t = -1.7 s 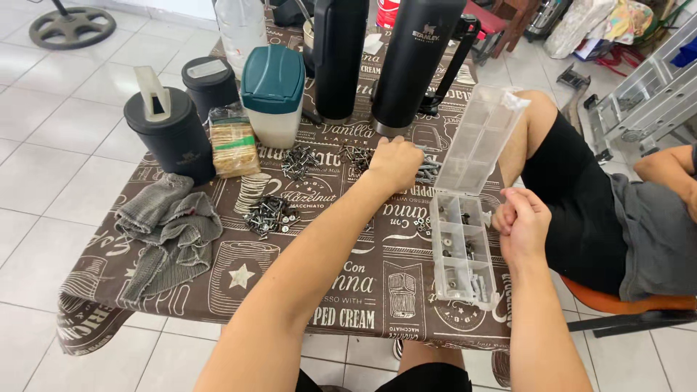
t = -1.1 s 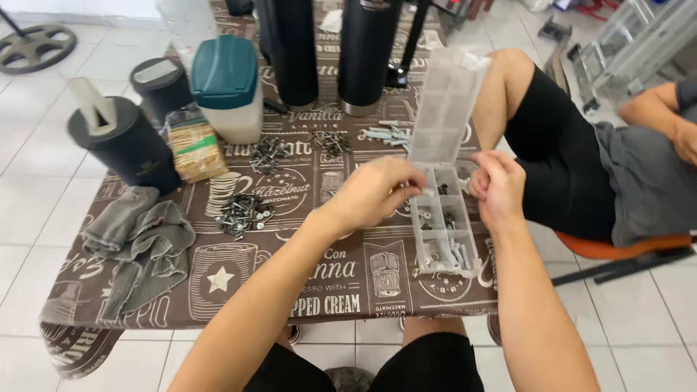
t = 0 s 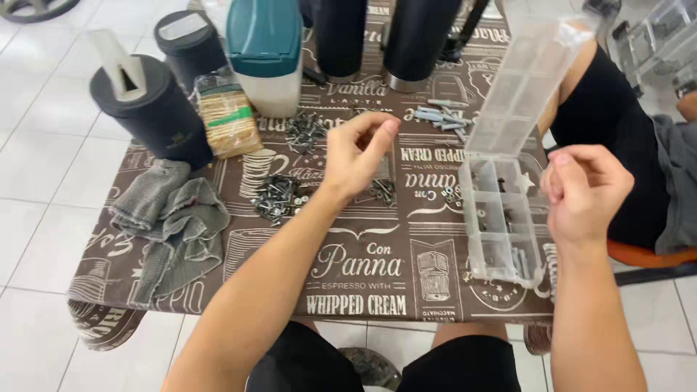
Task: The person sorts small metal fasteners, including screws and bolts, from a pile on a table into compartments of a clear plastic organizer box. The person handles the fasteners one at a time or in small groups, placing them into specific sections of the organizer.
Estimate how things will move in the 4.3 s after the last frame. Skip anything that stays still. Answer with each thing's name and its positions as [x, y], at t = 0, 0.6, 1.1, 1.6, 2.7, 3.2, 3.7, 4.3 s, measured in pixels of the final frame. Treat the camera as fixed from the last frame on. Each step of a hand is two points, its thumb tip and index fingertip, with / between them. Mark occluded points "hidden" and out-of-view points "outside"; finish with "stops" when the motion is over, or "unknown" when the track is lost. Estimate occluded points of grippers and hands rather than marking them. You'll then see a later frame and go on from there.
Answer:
left hand: [391, 127]/[398, 131] [340, 113]/[368, 114] [351, 115]/[375, 120] [368, 123]/[386, 133] unknown
right hand: [555, 159]/[549, 164] [389, 210]/[386, 208] [392, 208]/[387, 208] [498, 212]/[494, 209] [431, 175]/[416, 152] [400, 229]/[372, 176] [466, 213]/[447, 149] [569, 129]/[574, 121]

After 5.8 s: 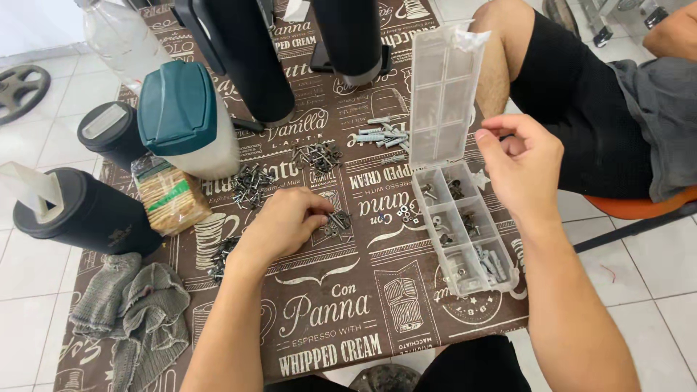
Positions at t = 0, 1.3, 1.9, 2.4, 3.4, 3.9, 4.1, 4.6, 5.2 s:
small metal screw: hidden hidden hidden hidden hidden [388, 220] [393, 222] [428, 196] hidden
left hand: [324, 218]/[332, 213] [331, 176]/[336, 169] [325, 187]/[325, 180] [332, 201]/[334, 192] [383, 224]/[387, 218] [392, 229]/[382, 223] [394, 231]/[385, 224] [328, 176]/[327, 175] [317, 188]/[316, 172]
right hand: [480, 138]/[483, 128] [436, 207]/[431, 203] [437, 199]/[431, 198] [435, 191]/[428, 190] [406, 215]/[397, 204] [394, 230]/[387, 220] [400, 226]/[390, 217] [446, 212]/[431, 201] [435, 203]/[424, 194]

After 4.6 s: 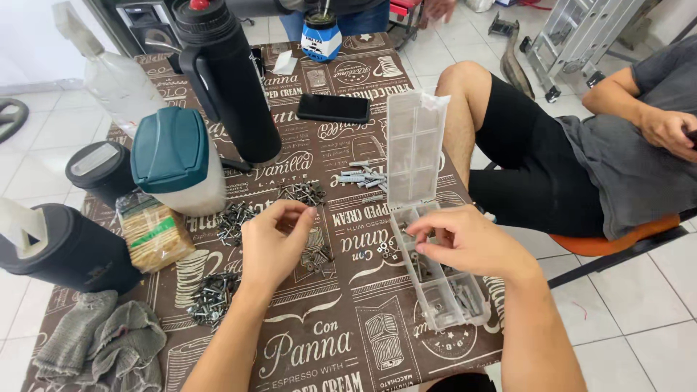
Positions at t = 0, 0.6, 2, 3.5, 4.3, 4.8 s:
left hand: [314, 213]/[312, 212] [301, 224]/[301, 209] [356, 242]/[362, 242] [296, 219]/[291, 213] [294, 206]/[291, 206] [377, 260]/[380, 252]
right hand: [422, 246]/[408, 237] [412, 238]/[401, 230] [395, 250]/[388, 242] [444, 240]/[433, 224] [436, 216]/[431, 208] [390, 263]/[393, 254]

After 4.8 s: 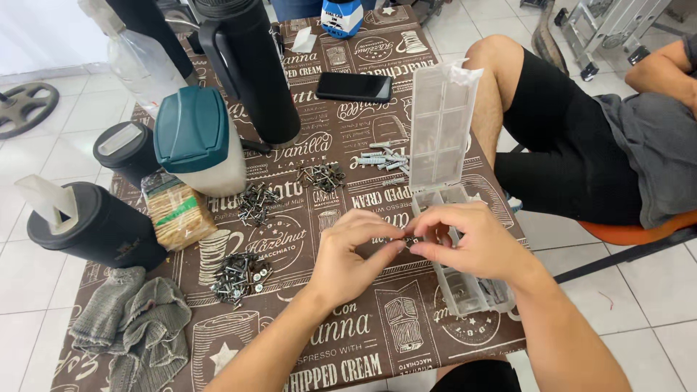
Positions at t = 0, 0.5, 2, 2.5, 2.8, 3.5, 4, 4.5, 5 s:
clear plastic organizer box: [440, 198] [440, 198] [440, 198] [440, 198] [440, 198] [441, 199] [441, 187] [432, 179] [432, 173]
left hand: [399, 244]/[402, 235] [400, 244]/[399, 235] [304, 189]/[309, 189] [312, 195]/[316, 194] [315, 194]/[315, 192] [326, 197]/[327, 194] [326, 194]/[326, 194] [309, 187]/[310, 185] [314, 174]/[315, 170]
right hand: [412, 247]/[416, 238] [413, 237]/[414, 235] [451, 201]/[452, 200] [444, 203]/[445, 204] [446, 198]/[447, 199] [453, 192]/[465, 172] [455, 181]/[457, 166] [462, 158]/[464, 144] [421, 170]/[417, 168]

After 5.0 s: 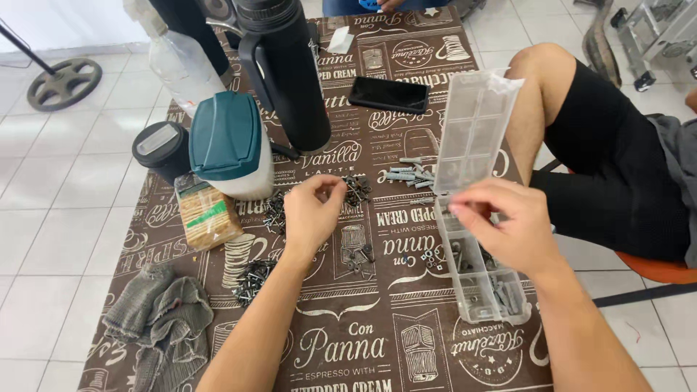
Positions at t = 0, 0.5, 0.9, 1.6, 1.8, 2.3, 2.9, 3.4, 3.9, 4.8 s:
thin dark screw: hidden hidden hidden [435, 235] [462, 229] hidden hidden hidden hidden hidden
thin dark screw: hidden hidden hidden hidden hidden hidden hidden [402, 222] [411, 236] [411, 235]
left hand: [341, 188]/[342, 184] [353, 203]/[352, 191] [349, 198]/[350, 186] [397, 228]/[400, 217] [365, 210]/[366, 202] [350, 215]/[349, 198] [353, 208]/[355, 204] [398, 227]/[403, 218] [412, 251]/[410, 231] [410, 241]/[411, 227]
right hand: [454, 203]/[450, 201] [471, 198]/[465, 206] [448, 214]/[444, 219] [437, 237]/[431, 227] [471, 228]/[467, 220] [484, 233]/[476, 226] [464, 227]/[454, 224] [431, 235]/[420, 221] [422, 234]/[412, 228] [424, 234]/[414, 219]

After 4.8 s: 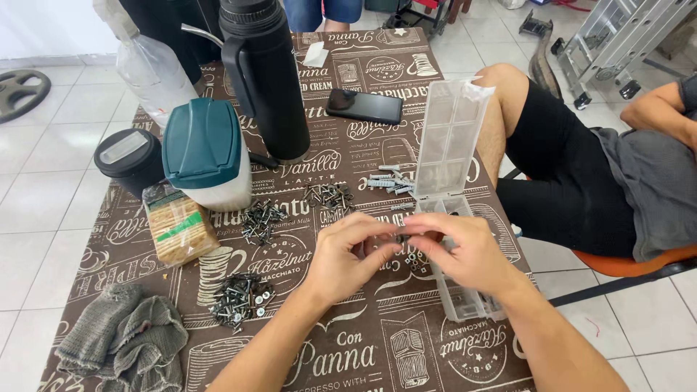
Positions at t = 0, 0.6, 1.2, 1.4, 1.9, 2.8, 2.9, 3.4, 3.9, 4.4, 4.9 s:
left hand: [399, 244]/[400, 229] [308, 216]/[309, 206] [327, 218]/[325, 216] [338, 211]/[339, 211] [396, 249]/[398, 245] [383, 243]/[380, 240] [383, 240]/[379, 238] [338, 210]/[338, 210] [333, 214]/[328, 211] [347, 219]/[342, 217] [347, 218]/[342, 218]
right hand: [411, 236]/[402, 221] [475, 231]/[462, 224] [442, 232]/[433, 224] [436, 229]/[428, 228] [403, 249]/[403, 244] [454, 217]/[450, 216] [460, 220]/[458, 220] [470, 228]/[459, 218] [441, 222]/[435, 225] [394, 241]/[396, 243] [380, 217]/[380, 218]

